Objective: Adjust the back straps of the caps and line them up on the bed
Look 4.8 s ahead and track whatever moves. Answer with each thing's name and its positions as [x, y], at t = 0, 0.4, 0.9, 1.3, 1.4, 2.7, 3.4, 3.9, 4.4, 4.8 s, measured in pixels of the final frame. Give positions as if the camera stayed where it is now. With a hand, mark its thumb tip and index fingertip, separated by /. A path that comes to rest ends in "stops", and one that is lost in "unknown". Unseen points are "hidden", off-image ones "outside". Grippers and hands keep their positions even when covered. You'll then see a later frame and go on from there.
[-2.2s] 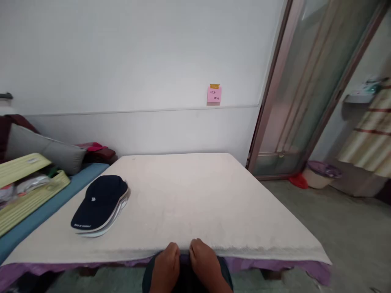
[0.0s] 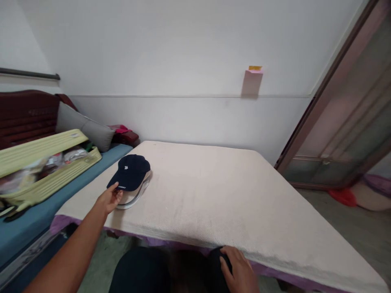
navy baseball cap: [140, 170] [149, 165] [203, 231] outside outside outside outside outside outside outside
right hand: [222, 257]/[219, 253] [223, 256]/[220, 253] [243, 243]/[222, 240] outside/[229, 286] outside outside outside outside outside outside

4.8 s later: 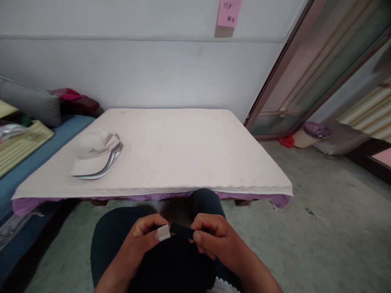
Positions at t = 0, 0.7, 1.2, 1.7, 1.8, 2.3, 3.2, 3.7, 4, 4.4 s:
navy baseball cap: [173, 264] [174, 268] [177, 256] [185, 197] [185, 182] [183, 145] [182, 157] [186, 163] [183, 166] [180, 166]
left hand: [168, 230]/[167, 230] [171, 230]/[170, 227] [175, 220]/[174, 220] [182, 167]/[183, 170] [181, 155]/[183, 159] [180, 129]/[180, 131] [178, 144]/[178, 146] [184, 145]/[184, 147] [180, 151]/[181, 153] [178, 148]/[179, 150]
right hand: [192, 233]/[193, 241] [190, 236]/[188, 243] [192, 228]/[190, 236] [194, 169]/[190, 176] [193, 155]/[190, 163] [190, 126]/[188, 131] [198, 139]/[195, 147] [189, 144]/[190, 149] [193, 143]/[193, 148] [183, 145]/[184, 150]

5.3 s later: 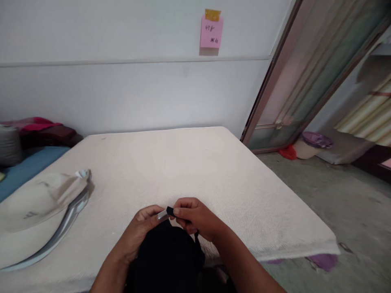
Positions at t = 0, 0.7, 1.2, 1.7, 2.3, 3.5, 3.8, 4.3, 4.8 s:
navy baseball cap: [166, 257] [166, 259] [167, 260] [167, 261] [167, 262] stops
left hand: [166, 213]/[167, 213] [164, 214]/[166, 213] [164, 216]/[166, 213] [165, 216]/[166, 213] [167, 218]/[167, 217] [168, 224]/[168, 222] [168, 222]/[170, 222] [168, 223]/[175, 214] [169, 219]/[170, 216]
right hand: [174, 211]/[176, 218] [175, 214]/[177, 220] [174, 214]/[178, 221] [174, 216]/[178, 222] [173, 219]/[177, 226] [174, 224]/[177, 222] [173, 222]/[170, 218] [174, 217]/[166, 214] [174, 220]/[167, 214]

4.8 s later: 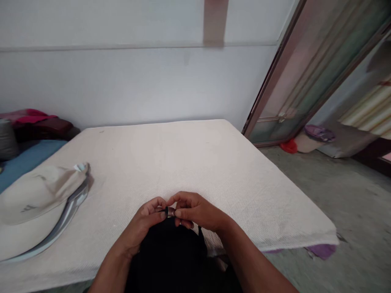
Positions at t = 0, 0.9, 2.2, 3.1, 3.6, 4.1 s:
left hand: [170, 212]/[171, 210] [164, 207]/[162, 209] [170, 213]/[170, 216] [173, 223]/[175, 218] [169, 223]/[170, 218] [166, 231]/[166, 214]
right hand: [175, 213]/[168, 208] [179, 211]/[178, 215] [174, 214]/[173, 212] [174, 217]/[178, 219] [173, 222]/[177, 221] [173, 221]/[178, 221]

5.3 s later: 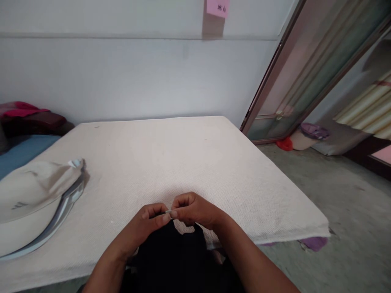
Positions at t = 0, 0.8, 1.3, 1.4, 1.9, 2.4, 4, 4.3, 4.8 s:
navy baseball cap: [172, 257] [174, 257] [174, 253] [174, 252] [171, 252] [175, 247] [183, 212] [166, 210] [149, 201]
left hand: [171, 215]/[171, 219] [171, 210]/[166, 219] [167, 206]/[163, 215] [167, 205]/[163, 215] [155, 203]/[153, 214] [149, 195]/[162, 203] [160, 212]/[162, 201] [141, 189]/[144, 181] [118, 181]/[126, 170]
right hand: [170, 216]/[176, 216] [174, 214]/[176, 212] [181, 200]/[187, 206] [182, 198]/[187, 204] [187, 201]/[186, 205] [191, 190]/[190, 195] unknown

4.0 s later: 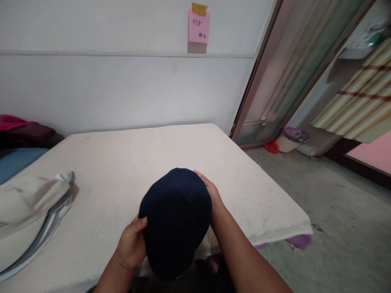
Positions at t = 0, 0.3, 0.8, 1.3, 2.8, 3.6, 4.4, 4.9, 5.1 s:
navy baseball cap: [175, 220] [158, 219] [141, 211] [136, 199] [225, 147] stops
cream baseball cap: [21, 214] [21, 214] [21, 214] [21, 214] [21, 214] [21, 214] outside outside [50, 174]
left hand: [151, 220]/[152, 210] [132, 199]/[135, 191] [109, 192]/[117, 181] [113, 192]/[117, 181] [146, 190]/[150, 185] outside/[12, 259] outside/[8, 240] [44, 215]/[38, 213] [88, 210]/[84, 204]

